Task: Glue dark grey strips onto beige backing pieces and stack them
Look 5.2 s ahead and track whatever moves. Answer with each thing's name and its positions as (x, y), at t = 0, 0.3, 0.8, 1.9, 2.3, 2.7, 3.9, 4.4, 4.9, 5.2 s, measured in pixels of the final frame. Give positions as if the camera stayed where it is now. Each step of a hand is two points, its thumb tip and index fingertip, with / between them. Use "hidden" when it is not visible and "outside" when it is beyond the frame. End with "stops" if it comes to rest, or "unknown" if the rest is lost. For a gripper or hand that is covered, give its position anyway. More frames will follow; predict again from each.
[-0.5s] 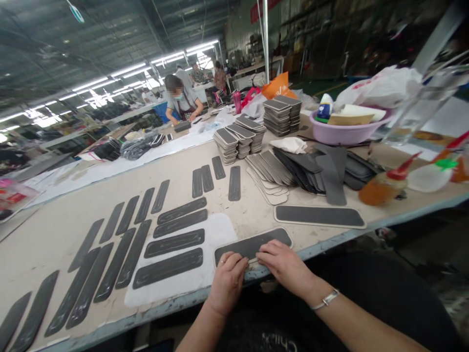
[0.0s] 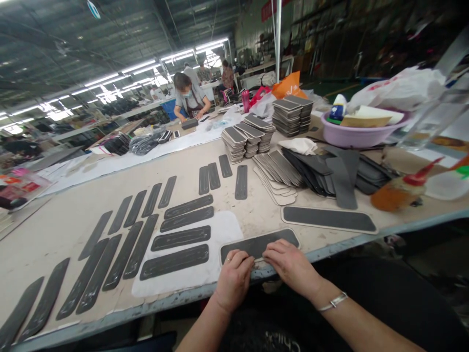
dark grey strip glued on beige backing: (259, 246) (259, 246) (259, 246) (259, 246) (259, 246) (259, 246) (283, 239) (332, 216) stops
left hand: (250, 264)/(257, 258) (251, 265)/(259, 256) (242, 263)/(249, 255) (228, 272)/(233, 259) (231, 273)/(232, 255) (258, 272)/(255, 246) unknown
right hand: (268, 258)/(264, 259) (261, 264)/(252, 245) (269, 263)/(265, 238) (267, 265)/(267, 237) (280, 257)/(281, 232) (281, 258)/(282, 232) (325, 226)/(319, 228) (401, 209)/(383, 204) (336, 220)/(340, 208) (355, 212)/(343, 206)

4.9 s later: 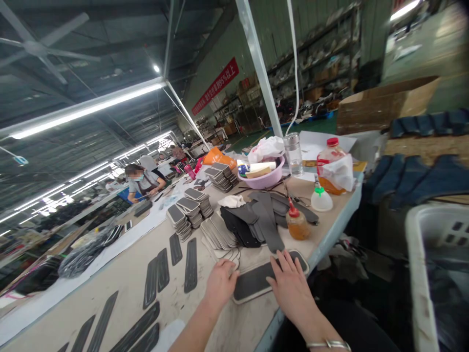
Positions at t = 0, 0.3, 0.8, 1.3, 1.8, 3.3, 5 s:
beige backing piece: hidden hidden hidden (218, 240) (217, 241) outside outside
dark grey strip: (103, 321) (103, 321) (103, 321) (103, 321) (103, 321) (103, 321) (92, 332)
left hand: (235, 270)/(236, 267) (250, 246)/(250, 240) (239, 230)/(238, 226) (228, 230)/(232, 228) (222, 225)/(224, 223) outside outside
right hand: (270, 277)/(270, 258) (266, 270)/(260, 264) (274, 268)/(269, 263) (268, 275)/(263, 273) (262, 279)/(256, 278) (230, 339)/(229, 326) (236, 342)/(227, 323)

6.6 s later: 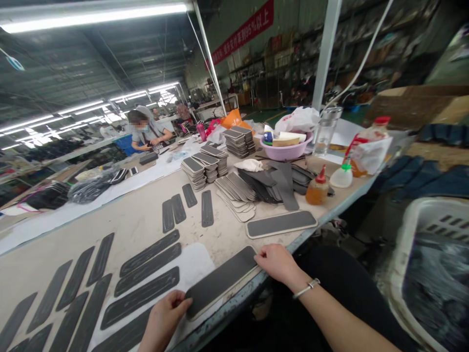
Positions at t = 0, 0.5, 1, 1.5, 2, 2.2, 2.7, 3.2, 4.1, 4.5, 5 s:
dark grey strip: (222, 282) (220, 280) (220, 278) (221, 278) (222, 278) (221, 277) (225, 283) (225, 283) (236, 270) (229, 278) (238, 268)
left hand: (191, 297)/(184, 308) (188, 302)/(186, 302) (187, 299)/(189, 295) (188, 297)/(189, 292) (188, 296)/(190, 292) (187, 298)/(185, 288) (193, 303)/(190, 296) (196, 298)/(192, 291) (206, 266)/(208, 257) (197, 292)/(196, 287) (208, 264)/(210, 259)
right hand: (259, 256)/(262, 263) (258, 256)/(263, 265) (257, 255)/(263, 265) (256, 255)/(262, 264) (257, 254)/(262, 262) (257, 254)/(262, 262) (252, 256)/(263, 262) outside outside/(202, 333) outside/(202, 335) (215, 337)/(216, 295)

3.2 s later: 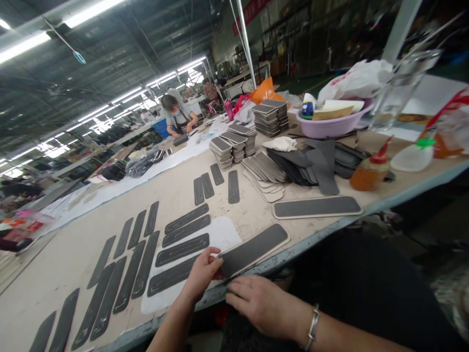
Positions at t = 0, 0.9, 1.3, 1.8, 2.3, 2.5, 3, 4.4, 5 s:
dark grey strip: (251, 250) (259, 241) (251, 249) (261, 239) (276, 177) (278, 196) (241, 255) (251, 245) (251, 248)
left hand: (223, 259)/(220, 253) (234, 234)/(235, 227) (225, 255)/(223, 251) (236, 233)/(237, 229) (244, 168)/(244, 154) (224, 202)/(223, 190) (205, 260)/(207, 253) (211, 251)/(211, 242) (222, 254)/(218, 252)
right hand: (239, 311)/(230, 303) (241, 310)/(229, 286) (245, 310)/(228, 287) (239, 291)/(241, 260) (243, 291)/(242, 258) (260, 251)/(250, 245) (280, 229)/(277, 229) (283, 226)/(275, 227) (288, 230)/(289, 227)

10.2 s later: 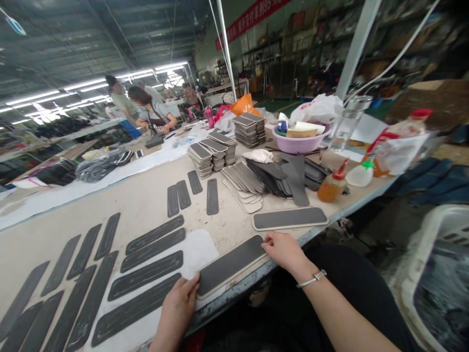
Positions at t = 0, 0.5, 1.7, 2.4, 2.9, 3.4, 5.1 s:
beige backing piece: (232, 269) (232, 269) (232, 269) (236, 271) (252, 253) (288, 223) (294, 220)
dark grey strip: (231, 265) (235, 263) (235, 263) (233, 266) (245, 250) (283, 222) (294, 220)
left hand: (196, 283)/(201, 275) (195, 284)/(202, 276) (232, 298)/(223, 267) (201, 287)/(206, 270) unknown
right hand: (266, 244)/(266, 247) (207, 313)/(203, 273) (249, 264)/(253, 239) (260, 256)/(259, 232) (282, 228)/(276, 231) (322, 208)/(316, 212) (289, 212)/(292, 199)

